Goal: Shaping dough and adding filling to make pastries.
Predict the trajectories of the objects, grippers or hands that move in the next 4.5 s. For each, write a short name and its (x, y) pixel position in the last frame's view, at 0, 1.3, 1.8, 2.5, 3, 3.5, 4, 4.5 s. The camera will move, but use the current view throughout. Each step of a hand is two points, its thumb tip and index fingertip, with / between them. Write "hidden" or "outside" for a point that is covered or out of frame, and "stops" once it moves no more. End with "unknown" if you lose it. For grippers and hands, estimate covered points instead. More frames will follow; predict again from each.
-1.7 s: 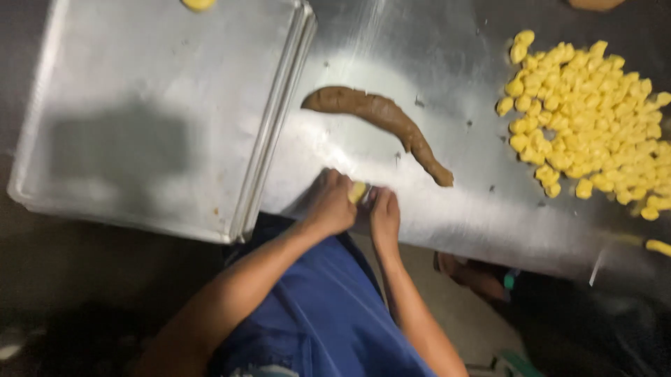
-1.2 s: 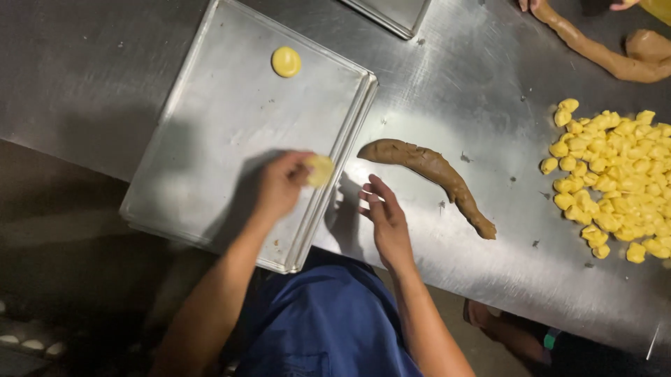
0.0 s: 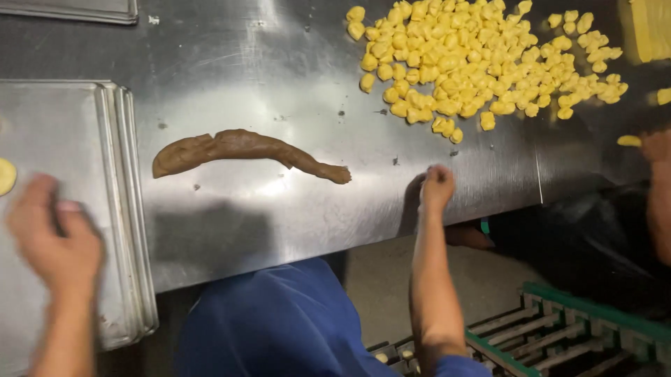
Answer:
yellow dough piece: hidden (291, 238) (246, 231) (261, 233) (279, 211) (246, 218) (255, 236) (262, 220)
small brown filling piece: hidden hidden hidden hidden (347, 189) (245, 219) (254, 236) (260, 220)
left hand: (67, 208)/(51, 188) (290, 233)/(288, 228) (233, 227)/(246, 223) (263, 235)/(265, 222) (279, 205)/(286, 200) (255, 223)/(255, 201) (250, 237)/(261, 209) (264, 223)/(253, 183)
right hand: (433, 169)/(432, 167) (295, 234)/(290, 233) (350, 197)/(358, 181) (350, 185)/(357, 172) (342, 193)/(345, 180) (251, 228)/(247, 215) (261, 238)/(266, 221) (264, 234)/(258, 209)

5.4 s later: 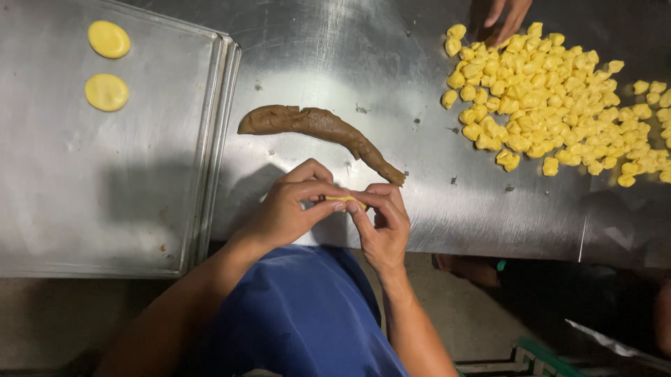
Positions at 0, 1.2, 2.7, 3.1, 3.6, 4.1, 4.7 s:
yellow dough piece: (344, 201) (327, 194) (215, 186) (84, 138) (113, 142) stops
yellow dough piece: (512, 162) (512, 162) (512, 162) (512, 162) (512, 162) (512, 162) (528, 176)
left hand: (343, 208)/(349, 194) (322, 190)/(323, 190) (198, 191)/(191, 179) (54, 139)/(39, 126) (107, 158)/(50, 124) (246, 197)/(244, 174) (318, 223)/(325, 206)
right hand: (349, 205)/(353, 195) (338, 192)/(335, 185) (287, 191)/(277, 183) (283, 188)/(270, 186) (342, 196)/(324, 194) (503, 183)/(508, 177) (522, 176)/(524, 174)

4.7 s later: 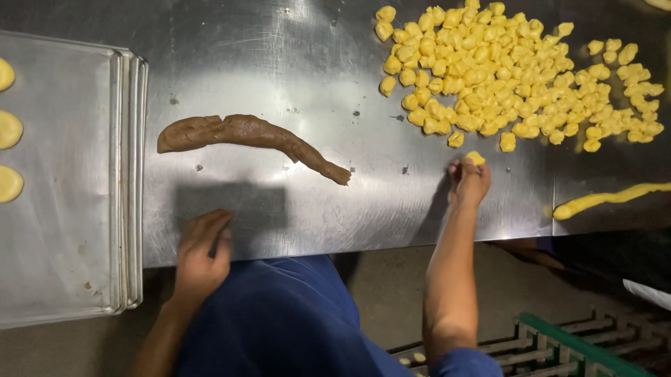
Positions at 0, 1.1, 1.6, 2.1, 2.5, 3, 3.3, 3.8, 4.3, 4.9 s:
yellow dough piece: (475, 159) (302, 232) (268, 225) (263, 222) (254, 206) (268, 200) (261, 198) (264, 209) (267, 211) (268, 215)
small brown filling piece: hidden hidden hidden hidden (352, 183) (269, 205) (264, 202) (265, 209) hidden hidden
left hand: (225, 232)/(231, 214) (297, 241)/(308, 218) (263, 214)/(271, 213) (258, 215)/(271, 212) (254, 206)/(262, 197) (262, 195)/(282, 191) (262, 201)/(272, 184) (258, 213)/(271, 182) (255, 212)/(257, 185) (260, 219)/(265, 206)
right hand: (469, 160)/(472, 157) (302, 228)/(301, 224) (340, 189)/(360, 168) (347, 178)/(353, 169) (349, 185)/(352, 181) (271, 212)/(277, 195) (266, 219)/(267, 189) (271, 212)/(278, 195) (263, 222)/(267, 203) (272, 221)/(277, 209)

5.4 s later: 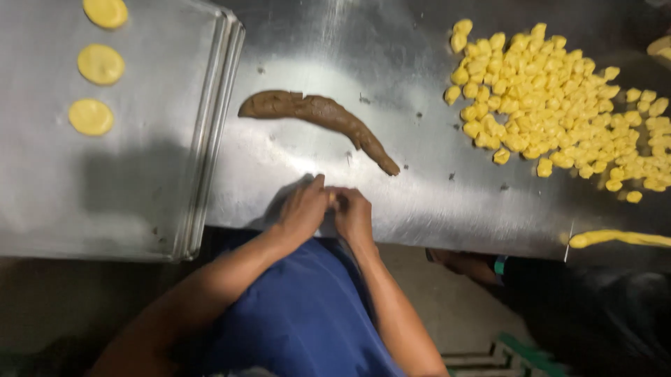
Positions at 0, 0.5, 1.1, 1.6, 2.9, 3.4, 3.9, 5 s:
yellow dough piece: (333, 197) (322, 191) (308, 193) (312, 189) (17, 165) (49, 150) hidden (75, 172)
yellow dough piece: (501, 156) (501, 156) (501, 156) (501, 156) (501, 156) (501, 156) (501, 156) (362, 227)
left hand: (324, 202)/(320, 202) (319, 191)/(323, 189) (308, 201)/(305, 190) (312, 205)/(302, 186) (46, 192)/(19, 171) (51, 203)/(41, 182) (144, 202)/(143, 187) (381, 221)/(382, 215)
right hand: (330, 204)/(326, 190) (327, 196)/(328, 187) (313, 153)/(326, 125) (335, 184)/(322, 185) unknown

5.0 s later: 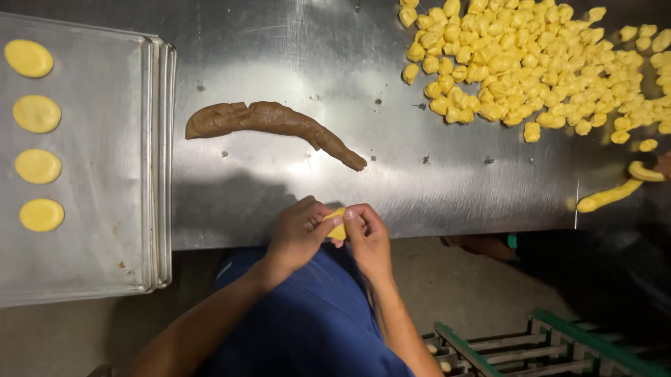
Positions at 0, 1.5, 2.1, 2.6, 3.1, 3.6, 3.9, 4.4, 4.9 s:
yellow dough piece: (335, 224) (301, 193) (314, 191) (326, 197) (321, 202) (300, 198) (295, 195) (287, 192) (278, 194)
small brown filling piece: hidden (361, 173) (301, 200) (305, 202) (310, 205) hidden hidden hidden hidden
left hand: (333, 215)/(335, 208) (297, 194)/(300, 184) (315, 206)/(316, 178) (313, 204)/(325, 182) (302, 217)/(301, 190) (285, 210)/(286, 200) (295, 206)/(292, 202) (280, 192)/(285, 188) (255, 208)/(258, 198)
right hand: (346, 215)/(339, 213) (363, 182)/(365, 168) (309, 206)/(306, 191) (317, 202)/(327, 190) (319, 204)/(322, 194) (296, 206)/(297, 198) (294, 199)/(290, 185) (290, 198)/(290, 192) (288, 155)/(291, 128)

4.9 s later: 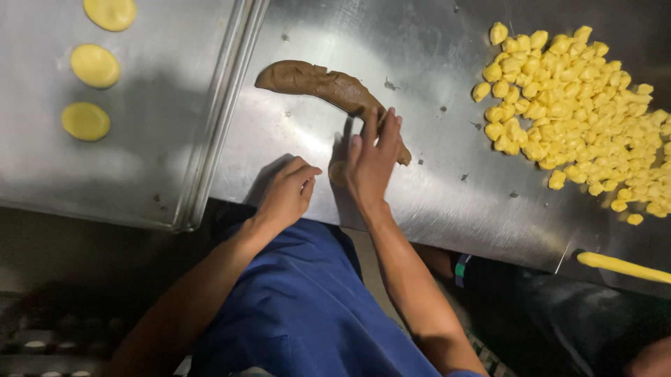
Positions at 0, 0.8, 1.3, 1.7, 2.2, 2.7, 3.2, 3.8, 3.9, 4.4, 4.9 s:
yellow dough piece: (339, 173) (347, 168) (284, 192) (104, 161) (92, 157) stops
left hand: (312, 179)/(318, 170) (337, 182)/(336, 165) (274, 203)/(273, 184) (43, 153)/(43, 138) outside outside outside outside outside outside (267, 185)/(274, 156)
right hand: (361, 138)/(374, 112) (377, 175)/(355, 173) (279, 205)/(281, 187) (204, 172)/(201, 160) (200, 174)/(199, 162) (215, 191)/(216, 180) (221, 202)/(221, 193) (236, 212)/(238, 201) (245, 210)/(247, 200) (422, 169)/(424, 162) (487, 92)/(502, 95)

